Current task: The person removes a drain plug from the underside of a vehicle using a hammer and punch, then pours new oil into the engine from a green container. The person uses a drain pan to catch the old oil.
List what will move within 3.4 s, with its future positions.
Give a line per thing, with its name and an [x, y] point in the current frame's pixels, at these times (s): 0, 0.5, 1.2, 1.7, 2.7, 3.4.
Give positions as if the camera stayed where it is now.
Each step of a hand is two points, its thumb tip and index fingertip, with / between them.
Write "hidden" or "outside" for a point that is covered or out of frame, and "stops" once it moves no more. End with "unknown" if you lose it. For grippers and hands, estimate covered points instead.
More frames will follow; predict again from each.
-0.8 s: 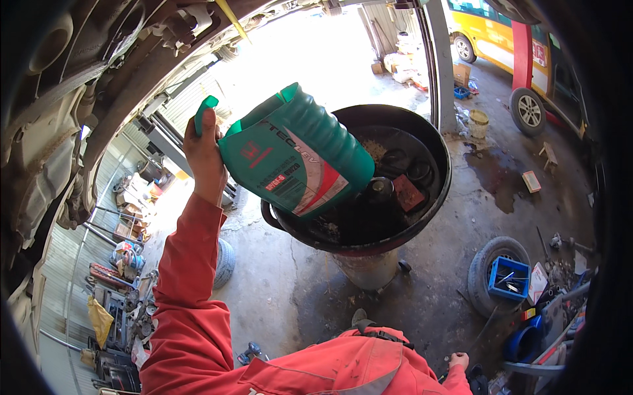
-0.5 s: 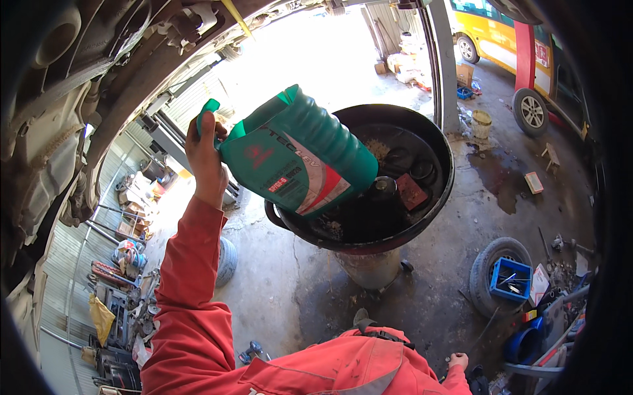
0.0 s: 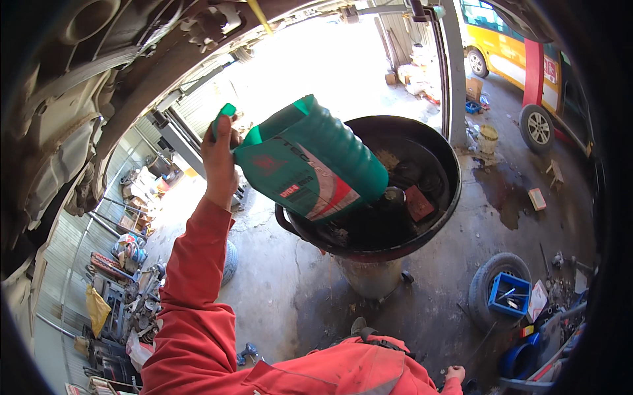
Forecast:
green cut-open oil container: [309, 164] [313, 167] [318, 168] [314, 167] [275, 162] [301, 139]
small dark drain plug: [443, 371] [444, 371] [443, 373] [445, 370] [443, 337] outside
left hand: [222, 117]/[234, 119] [219, 126]/[228, 127] [213, 131]/[220, 124] [198, 138]/[209, 127] [307, 361]/[306, 359] [292, 349]/[300, 346]
right hand: [451, 368]/[453, 367] [449, 365]/[452, 363] [447, 366]/[451, 364] [449, 365]/[454, 363] [439, 342]/[444, 337] outside

